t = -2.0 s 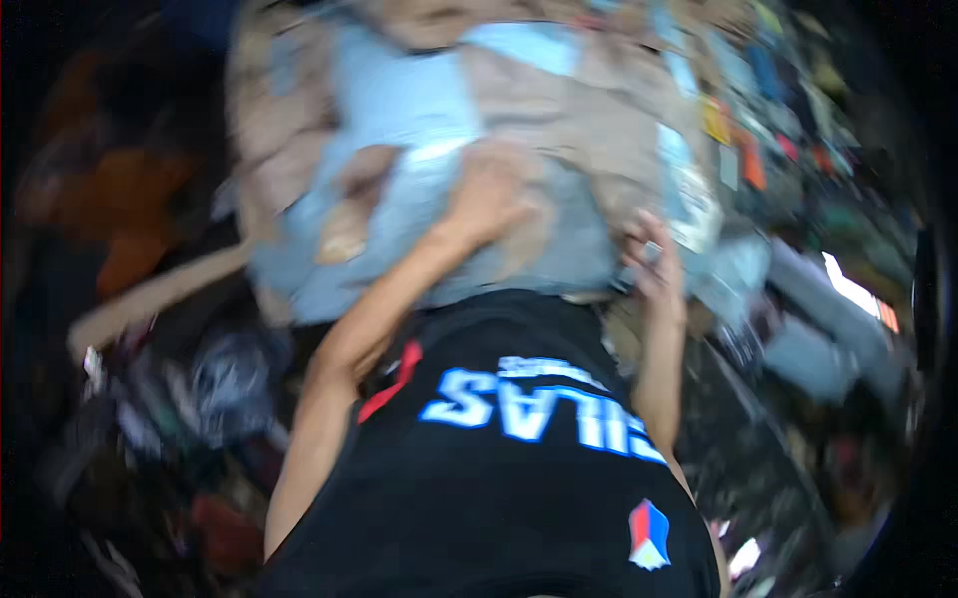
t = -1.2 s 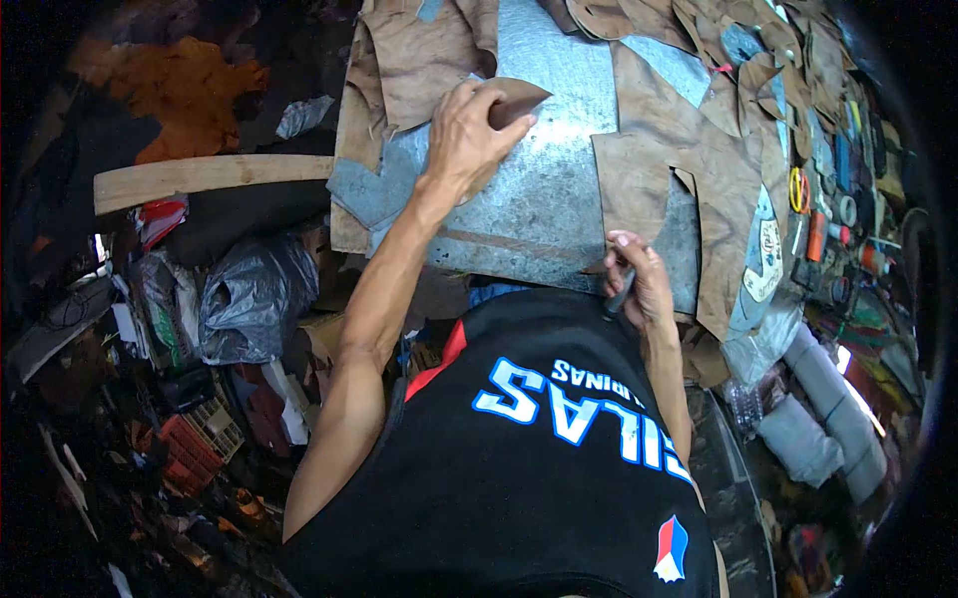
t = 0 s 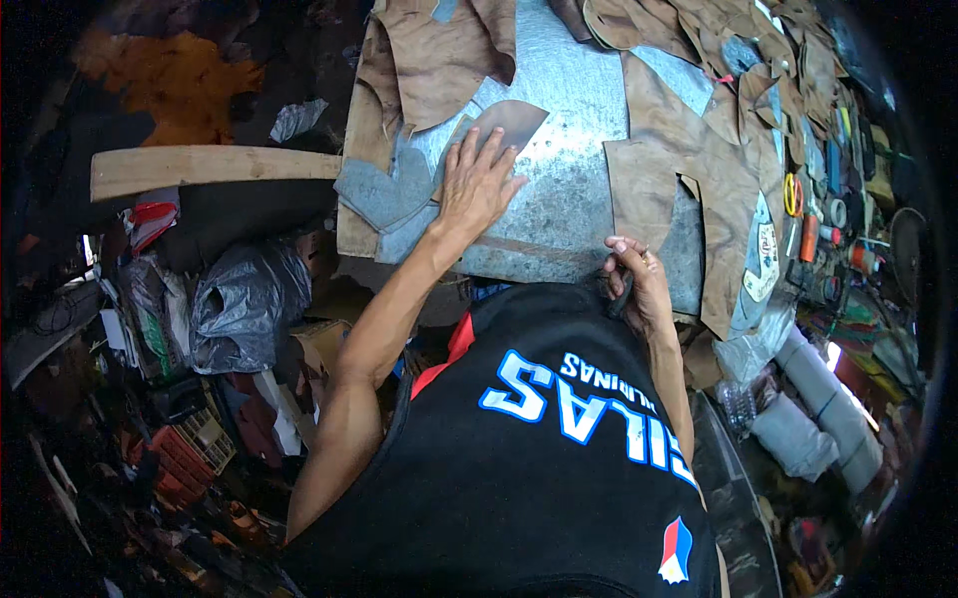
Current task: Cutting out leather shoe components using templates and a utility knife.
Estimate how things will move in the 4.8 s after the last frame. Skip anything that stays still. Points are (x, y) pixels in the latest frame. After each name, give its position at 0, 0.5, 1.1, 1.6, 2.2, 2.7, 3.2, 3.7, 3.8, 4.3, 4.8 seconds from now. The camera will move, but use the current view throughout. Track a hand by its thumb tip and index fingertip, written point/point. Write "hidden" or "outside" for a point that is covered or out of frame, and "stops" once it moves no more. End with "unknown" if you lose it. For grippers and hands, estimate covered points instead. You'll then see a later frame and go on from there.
utility knife: (621, 293) (625, 287) (629, 274) (743, 212) (760, 210) (855, 166) (755, 94) (743, 113) (726, 117) (752, 83) (611, 219)
large leather sheet with cutouts: (677, 155) (677, 155) (677, 155) (664, 170) (664, 179) (848, 97) hidden hidden hidden hidden hidden
long crescent leather strip: hidden hidden hidden hidden (813, 107) (813, 107) (788, 96) (785, 98) (758, 110) (625, 117) (611, 147)
arch-shaped leather piece: hidden hidden hidden (763, 150) (763, 150) (763, 150) (763, 150) (763, 150) (763, 150) (722, 132) (735, 143)
left hand: (524, 185)/(512, 149) (494, 146)/(496, 110) (511, 165)/(512, 131) (566, 162)/(565, 125) (619, 132)/(612, 113) unknown
right hand: (619, 246)/(608, 243) (606, 262)/(597, 261) (611, 253)/(600, 253) (738, 210)/(747, 206) (759, 209)/(753, 204) (862, 144)/(857, 144) (750, 96)/(754, 95) (736, 106)/(737, 79) (716, 112)/(716, 83) (755, 104)/(755, 87) (620, 232)/(615, 198)

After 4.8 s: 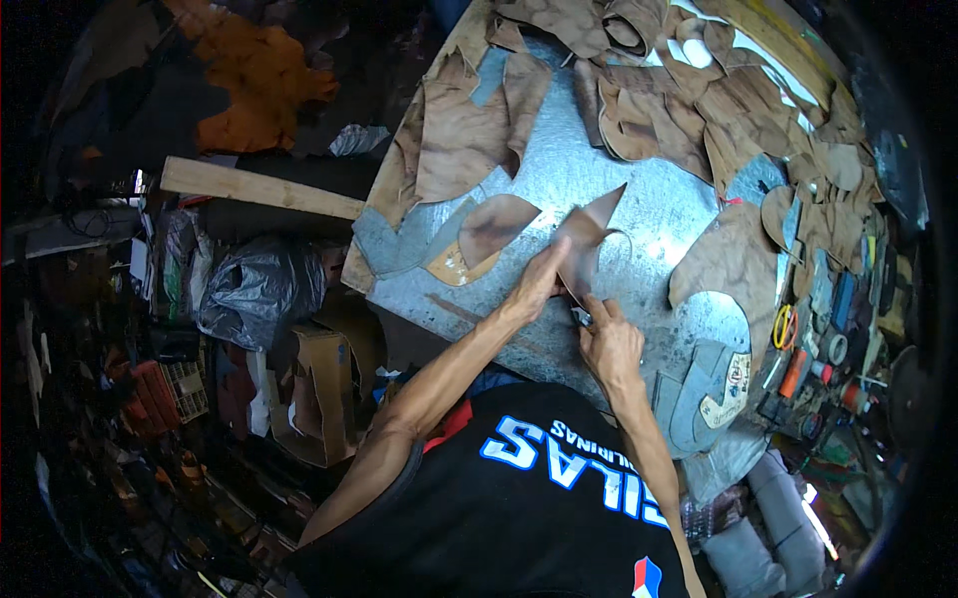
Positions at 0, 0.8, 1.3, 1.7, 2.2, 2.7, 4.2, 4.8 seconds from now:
utility knife: (581, 315) (556, 156) (765, 417) (748, 434) (842, 302) (778, 241) (617, 365) (621, 322)
long crescent leather strip: (581, 251) (349, 182) (426, 123) (458, 118) stops
wide notched leather offcut: (467, 135) (478, 124) (739, 314) (730, 360) (862, 246) hidden hidden hidden
comma-shaped leather scrap: (777, 217) (777, 217) (777, 217) (777, 217) (778, 215) (779, 214) (636, 314) (641, 316)
left hand: (561, 241)/(576, 247) (322, 167)/(326, 140) (407, 95)/(398, 78) (464, 144)/(448, 117) (590, 281)/(589, 244) unknown
right hand: (586, 329)/(590, 297) (523, 127)/(531, 139) (789, 375)/(799, 343) (773, 412)/(778, 388) (867, 285)/(863, 286) (771, 241)/(780, 246) (609, 371)/(626, 351) (622, 326)/(632, 307)

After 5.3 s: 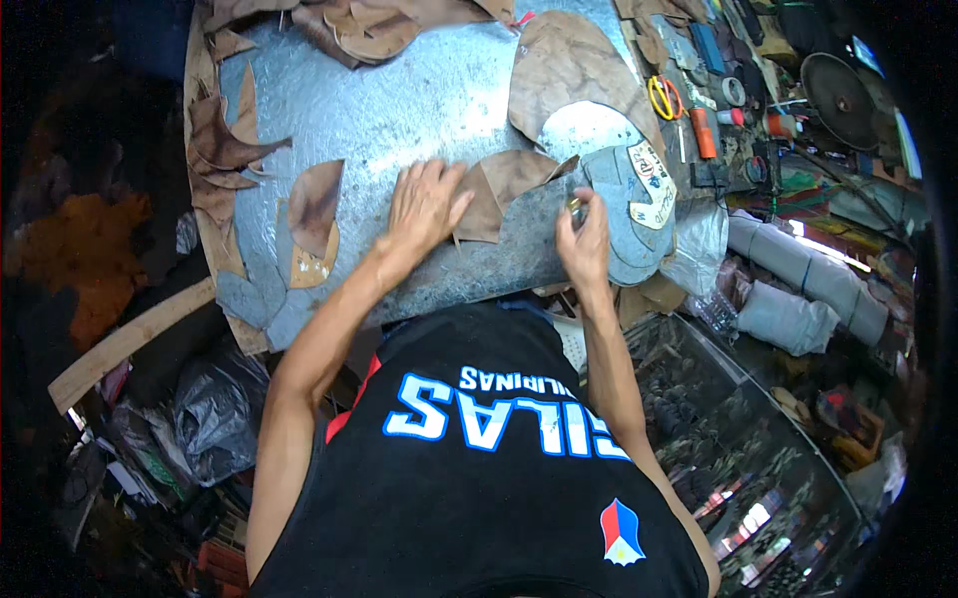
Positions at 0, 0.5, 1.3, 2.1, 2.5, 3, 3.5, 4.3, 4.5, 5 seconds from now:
utility knife: (575, 208) (586, 262) (652, 345) (727, 288) (570, 192) (543, 214) (664, 239) (688, 238) (703, 255) (579, 135)
arch-shaped leather piece: (569, 69) (569, 69) (569, 69) (569, 69) (569, 69) (551, 94) (502, 123) (500, 122) (493, 119) (488, 110)
comma-shaped leather scrap: (524, 170) (543, 240) hidden hidden hidden hidden hidden hidden hidden hidden
small wedge-shaped leather piece: (476, 209) (479, 221) hidden (335, 98) stops
V-shaped leather shoe piece: (371, 37) (371, 37) (371, 37) (336, 126) (343, 123) (336, 129) stops
white labeled shoe template: (654, 182) (654, 182) (654, 182) (654, 182) (654, 182) (654, 182) (631, 210) (653, 211) (668, 203) (515, 161)
left hand: (466, 199)/(462, 167) (464, 229)/(468, 199) (471, 135)/(461, 119) (330, 163)/(334, 133) (415, 139)/(385, 112) (507, 136)/(510, 143) (449, 195)/(450, 196) (470, 64)/(476, 61) (460, 62)/(470, 59) (455, 51)/(458, 34)
right hand: (562, 211)/(577, 191) (582, 241)/(581, 223) (645, 333)/(645, 332) (733, 264)/(732, 257) (559, 185)/(570, 161) (537, 215)/(530, 198) (642, 229)/(674, 223) (675, 226)/(684, 224) (699, 222)/(699, 217) (564, 139)/(551, 129)

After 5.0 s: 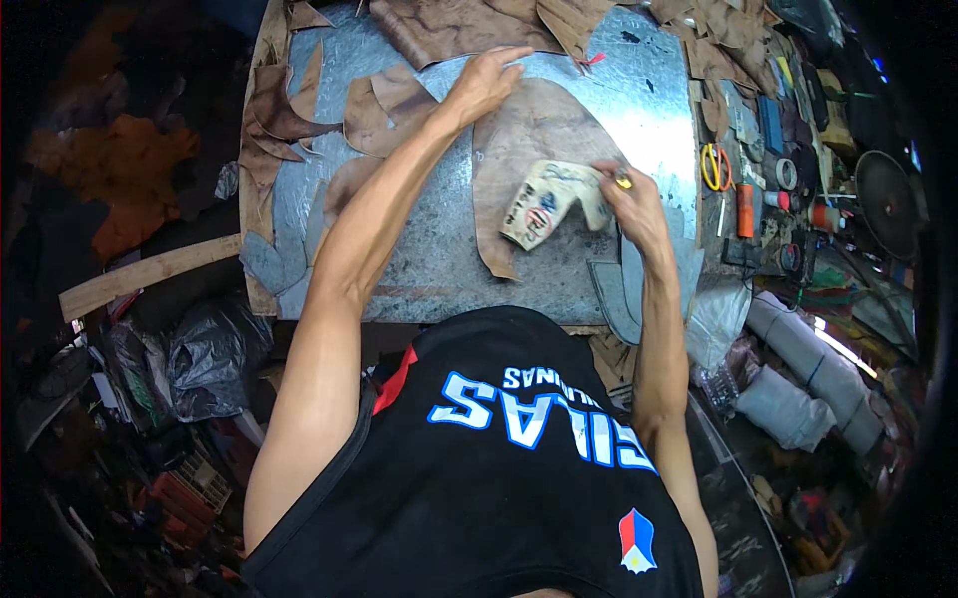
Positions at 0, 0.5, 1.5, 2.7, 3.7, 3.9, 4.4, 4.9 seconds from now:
utility knife: (621, 182) (564, 144) (573, 191) (577, 190) (511, 192) (481, 183) (490, 212) (486, 249)
white labeled shoe template: (552, 194) (506, 182) (506, 183) (507, 182) (539, 180) (506, 167) (512, 192) (516, 181)
left hand: (519, 72)/(525, 56) (480, 216)/(479, 178) (484, 226)/(468, 164) (484, 225)/(488, 191) (595, 246)/(579, 204) (574, 224)/(555, 181) (562, 220)/(549, 197) (496, 219)/(505, 213)
right hand: (606, 183)/(595, 170) (556, 152)/(552, 134) (561, 195)/(562, 170) (562, 192)/(566, 167) (508, 205)/(514, 191) (479, 190)/(484, 166) (491, 221)/(495, 205) (492, 265)/(496, 247)

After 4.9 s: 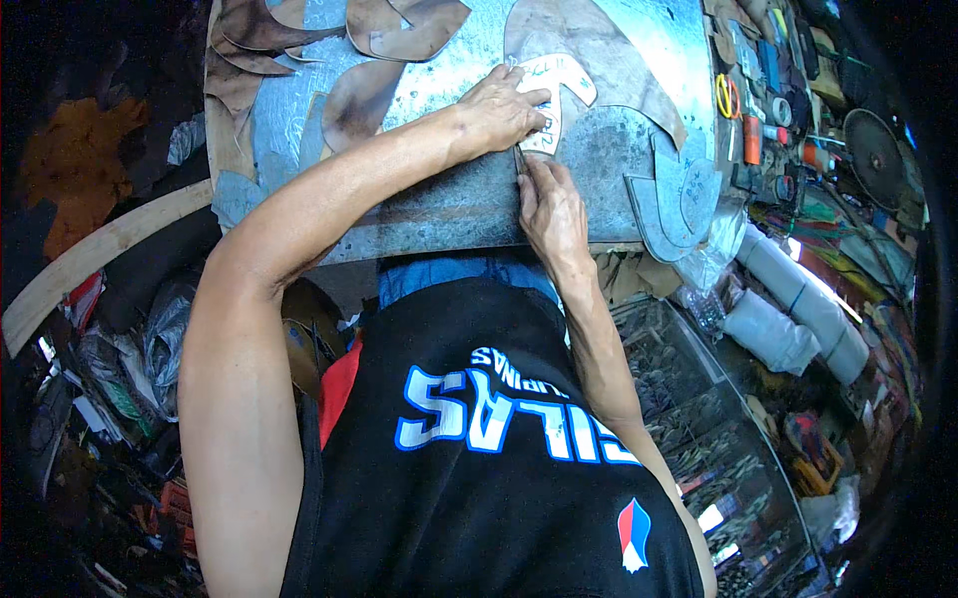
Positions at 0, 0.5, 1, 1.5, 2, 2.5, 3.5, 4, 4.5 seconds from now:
utility knife: (521, 161) (527, 177) (531, 176) (557, 161) (578, 168) (558, 215) (654, 98) (521, 65) (550, 57)
left hand: (523, 131)/(531, 125) (522, 135)/(533, 124) (520, 135)/(532, 125) (521, 139)/(533, 135) (514, 153)/(528, 141) (525, 151)/(534, 142) (540, 128)/(540, 116) (538, 126)/(540, 108) (539, 128)/(546, 107)
right hand: (530, 178)/(531, 159) (532, 187)/(533, 168) (543, 184)/(536, 165) (564, 165)/(551, 155) (587, 174)/(577, 163) (565, 222)/(564, 207) (658, 110)/(653, 84) (538, 63)/(526, 55) (560, 57)/(543, 51)

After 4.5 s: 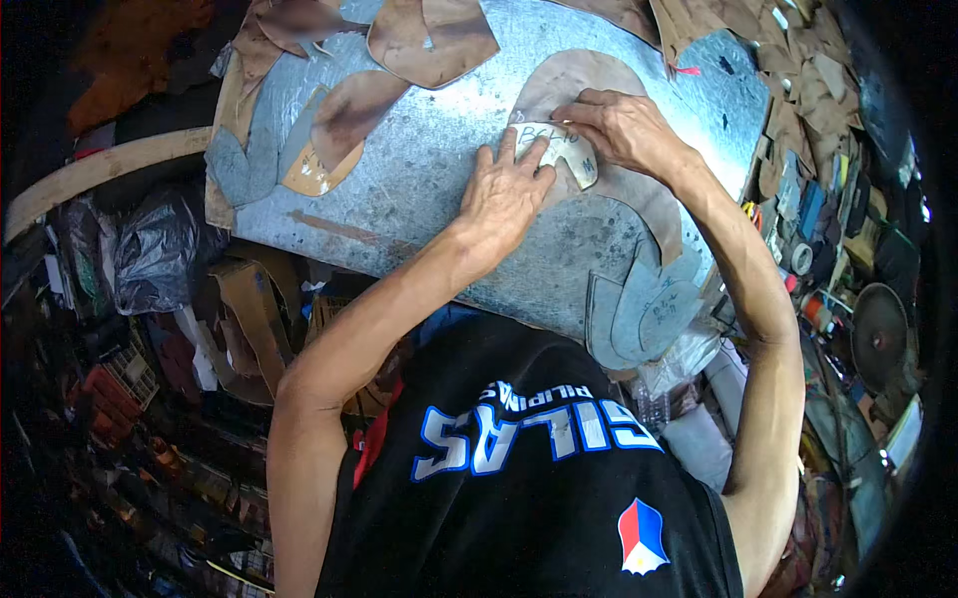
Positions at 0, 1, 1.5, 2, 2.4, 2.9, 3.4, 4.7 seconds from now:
utility knife: (567, 124) (567, 126) (545, 125) (583, 130) (596, 133) (596, 137) (601, 147) (599, 203)
left hand: (526, 193)/(542, 173) (522, 189)/(544, 166) (518, 193)/(546, 165) (519, 193)/(546, 166) (522, 190)/(544, 168) (519, 191)/(543, 167) (518, 193)/(545, 164) (520, 188)/(560, 165)
right hand: (576, 128)/(563, 115) (583, 133)/(567, 115) (570, 134)/(553, 117) (599, 134)/(582, 118) (609, 140)/(596, 123) (609, 146)/(601, 130) (607, 152)/(601, 134) (601, 208)/(603, 193)

